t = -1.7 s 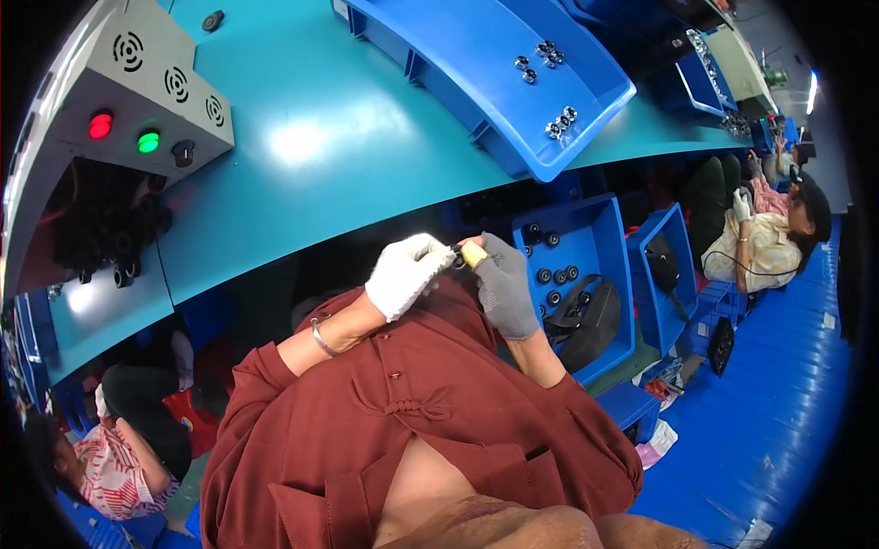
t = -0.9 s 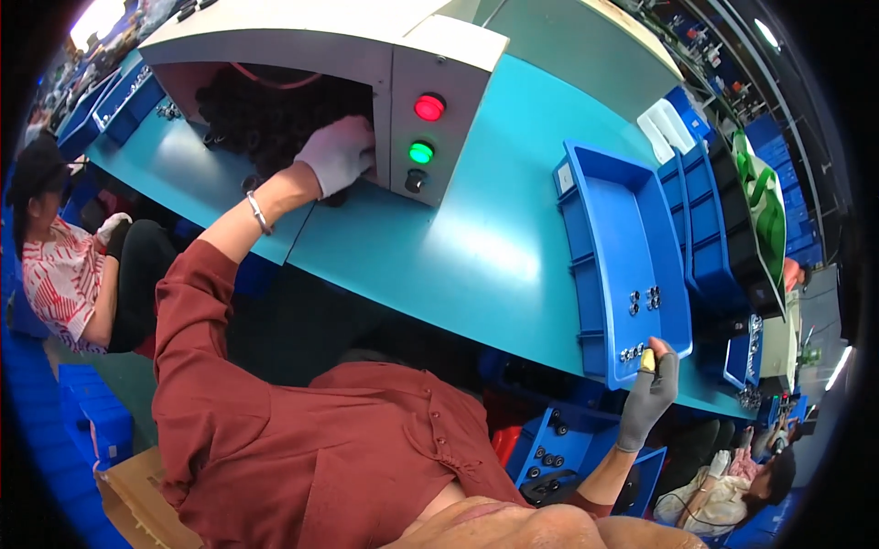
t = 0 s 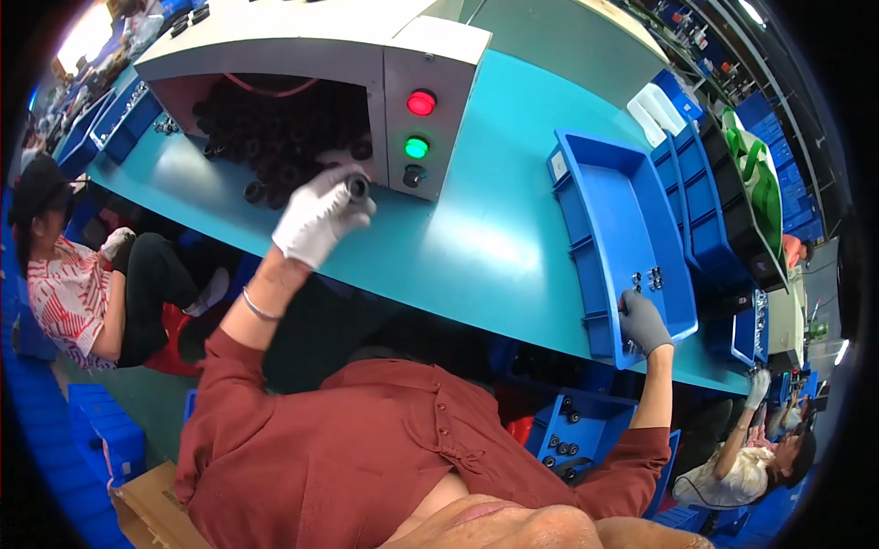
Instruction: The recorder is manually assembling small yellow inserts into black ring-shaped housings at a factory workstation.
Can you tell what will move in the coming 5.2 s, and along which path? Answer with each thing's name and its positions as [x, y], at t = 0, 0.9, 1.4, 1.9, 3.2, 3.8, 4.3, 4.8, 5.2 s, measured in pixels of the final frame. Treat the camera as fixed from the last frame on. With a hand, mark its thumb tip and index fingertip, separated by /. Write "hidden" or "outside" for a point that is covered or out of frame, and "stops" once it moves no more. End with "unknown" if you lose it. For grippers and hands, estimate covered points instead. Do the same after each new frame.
black rubber ring tire: [357, 187] [474, 281] [495, 299] [508, 315] [517, 323] [512, 320] [505, 322] [496, 320] [490, 317]
chrome wheel hub insert: hidden hidden [594, 318] [518, 317] [520, 329] [512, 329] [508, 331] hidden hidden
left hand: [345, 188]/[358, 169] [469, 288]/[477, 250] [497, 315]/[497, 282] [505, 326]/[513, 302] [514, 327]/[518, 321] [516, 331]/[516, 311] [509, 329]/[513, 314] [500, 331]/[502, 319] [495, 317]/[489, 318]
right hand: [618, 312]/[624, 308] [613, 326]/[609, 318] [596, 327]/[598, 310] [520, 331]/[527, 311] [516, 342]/[525, 319] [512, 338]/[528, 315] [515, 342]/[521, 325] [519, 333]/[522, 317] [511, 329]/[512, 322]

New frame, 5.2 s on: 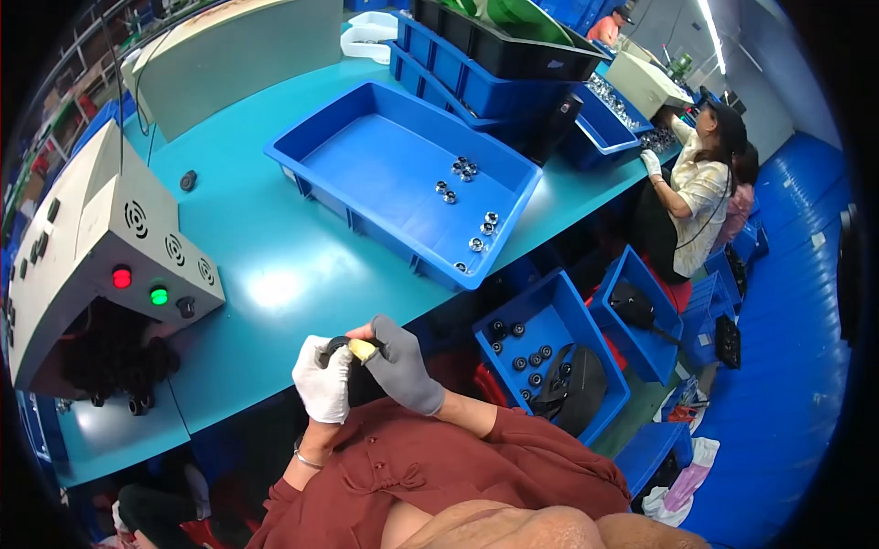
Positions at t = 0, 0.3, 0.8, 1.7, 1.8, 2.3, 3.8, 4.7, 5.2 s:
black rubber ring tire: [336, 349] [337, 353] [356, 345] [359, 351] [359, 353] [370, 356] [384, 361] [387, 361] [396, 366]
chrome wheel hub insert: hidden hidden hidden [363, 353] [362, 354] [368, 357] [387, 359] [391, 364] [396, 366]
left hand: [343, 343]/[340, 347] [346, 355]/[340, 358] [347, 346]/[357, 348] [361, 356]/[359, 355] [358, 355]/[358, 356] [362, 360]/[369, 366] [359, 354]/[388, 349] [385, 368]/[389, 362] [376, 356]/[396, 368]
right hand: [358, 344]/[355, 337] [360, 349]/[355, 344] [370, 339]/[360, 336] [378, 343]/[362, 339] [377, 344]/[360, 340] [372, 370]/[360, 343] [381, 376]/[371, 340] [400, 354]/[389, 356] [412, 371]/[397, 357]

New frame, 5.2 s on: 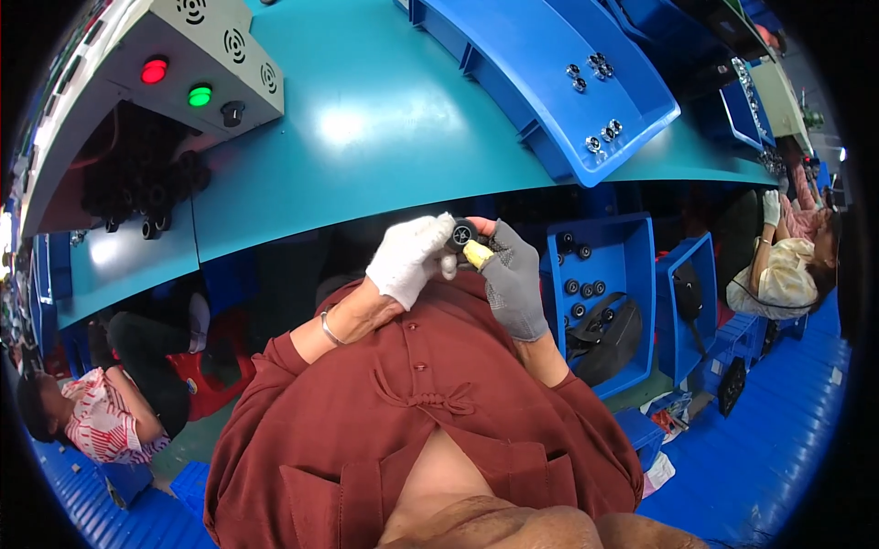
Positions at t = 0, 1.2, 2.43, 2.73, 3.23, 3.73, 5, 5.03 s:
black rubber ring tire: hidden hidden [416, 171] [422, 170] [421, 178] [432, 182] [436, 198] [436, 199]
chrome wheel hub insert: hidden hidden [564, 97] [523, 161] [469, 190] [447, 183] [441, 207] [441, 209]
left hand: [444, 216]/[459, 237] [197, 127]/[195, 114] [387, 177]/[420, 162] [393, 176]/[424, 163] [433, 199]/[390, 140] [422, 193]/[419, 170] [438, 213]/[439, 191] [439, 215]/[439, 193]
right hand: [477, 246]/[466, 225] [593, 99]/[587, 89] [573, 115]/[569, 90] [533, 178]/[530, 145] [476, 207]/[470, 179] [450, 202]/[452, 172] [449, 216]/[449, 186] [448, 219]/[448, 189]

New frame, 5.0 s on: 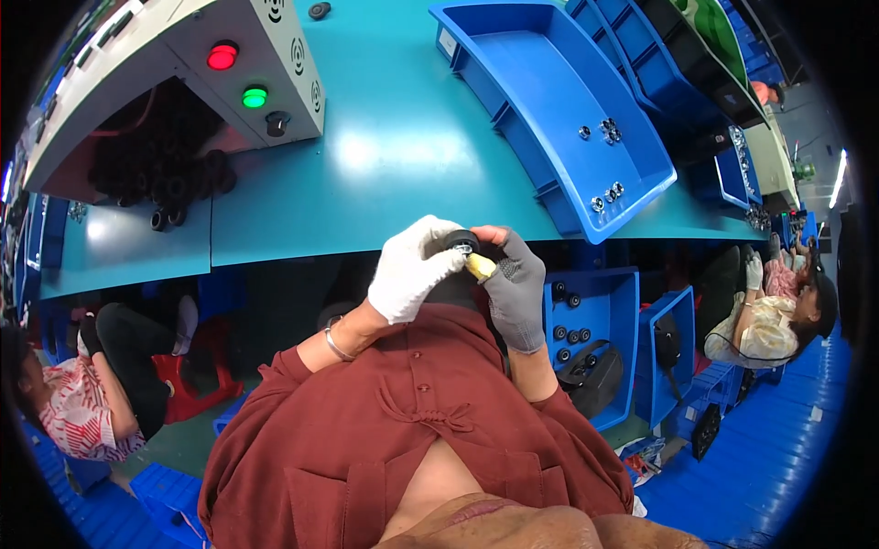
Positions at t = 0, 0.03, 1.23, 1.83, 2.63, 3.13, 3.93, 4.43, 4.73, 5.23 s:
black rubber ring tire: [460, 242] [460, 243] [447, 235] [451, 242] [455, 254] [467, 258] [470, 245] [465, 246] [460, 249] [467, 254]
left hand: [460, 256]/[462, 235] [461, 258]/[463, 237] [454, 236]/[453, 225] [455, 257]/[454, 238] [458, 266]/[451, 261] [455, 251]/[454, 266] [464, 252]/[468, 245] [463, 250]/[466, 238] [460, 252]/[461, 248] [456, 249]/[466, 256]
right hand: [470, 260]/[473, 232] [469, 262]/[472, 235] [468, 256]/[466, 226] [474, 256]/[469, 229] [474, 250]/[458, 240] [460, 277]/[472, 232] [490, 257]/[478, 229] [485, 263]/[479, 243] [484, 268]/[476, 245] [478, 264]/[474, 237]

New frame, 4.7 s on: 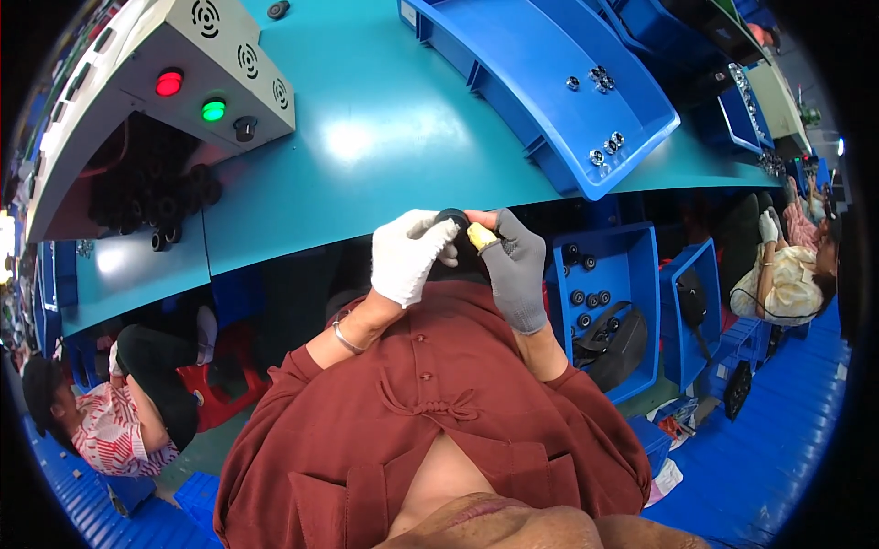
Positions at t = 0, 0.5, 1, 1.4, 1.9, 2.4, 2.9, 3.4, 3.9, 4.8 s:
black rubber ring tire: [452, 222] [459, 226] [467, 240] [466, 238] [461, 241] [461, 241] [459, 236] [453, 235] [454, 242] [470, 294]
chrome wheel hub insert: [452, 226] [456, 228] [460, 240] [462, 241] [465, 241] [465, 242] [459, 240] [453, 240] [452, 242] hidden
left hand: [451, 226]/[453, 221] [446, 223]/[459, 229] [448, 230]/[469, 240] [456, 236]/[466, 240] [436, 220]/[469, 228] [436, 219]/[468, 229] [455, 239]/[457, 233] [439, 232]/[445, 236] [433, 228]/[445, 238] [469, 291]/[465, 282]
right hand: [480, 239]/[468, 217] [471, 236]/[464, 208] [459, 258]/[462, 221] [466, 255]/[470, 222] [472, 253]/[466, 218] [467, 255]/[465, 218] [472, 254]/[469, 228] [476, 251]/[460, 228] [471, 251]/[460, 224] [490, 296]/[479, 277]

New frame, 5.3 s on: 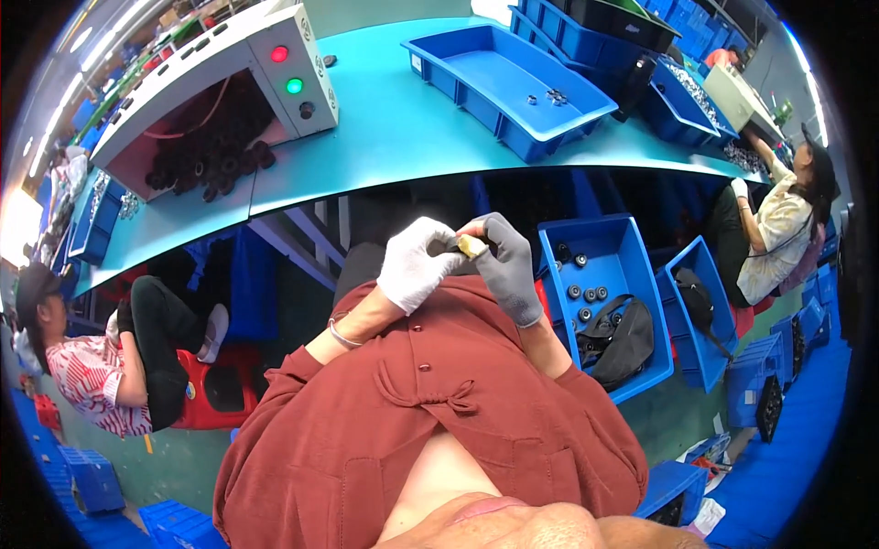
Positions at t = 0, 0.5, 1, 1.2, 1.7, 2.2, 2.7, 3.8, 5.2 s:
black rubber ring tire: [452, 246] [453, 232] [456, 235] [457, 236] [450, 236] [442, 227] [429, 215] [436, 217] [445, 223]
chrome wheel hub insert: hidden [453, 232] [453, 234] [452, 235] [452, 236] [445, 226] [432, 212] [438, 217] [443, 223]
left hand: [459, 260]/[452, 244] [447, 234]/[444, 226] [454, 240]/[457, 244] [448, 233]/[462, 237] [435, 224]/[456, 228] [422, 220]/[444, 222] [411, 210]/[428, 211] [419, 208]/[448, 212] [436, 223]/[444, 228]
right hand: [468, 240]/[464, 239] [461, 225]/[453, 223] [451, 247]/[452, 220] [458, 245]/[454, 217] [453, 243]/[452, 221] [445, 234]/[441, 210] [433, 223]/[423, 200] [435, 224]/[437, 201] [446, 232]/[443, 206]

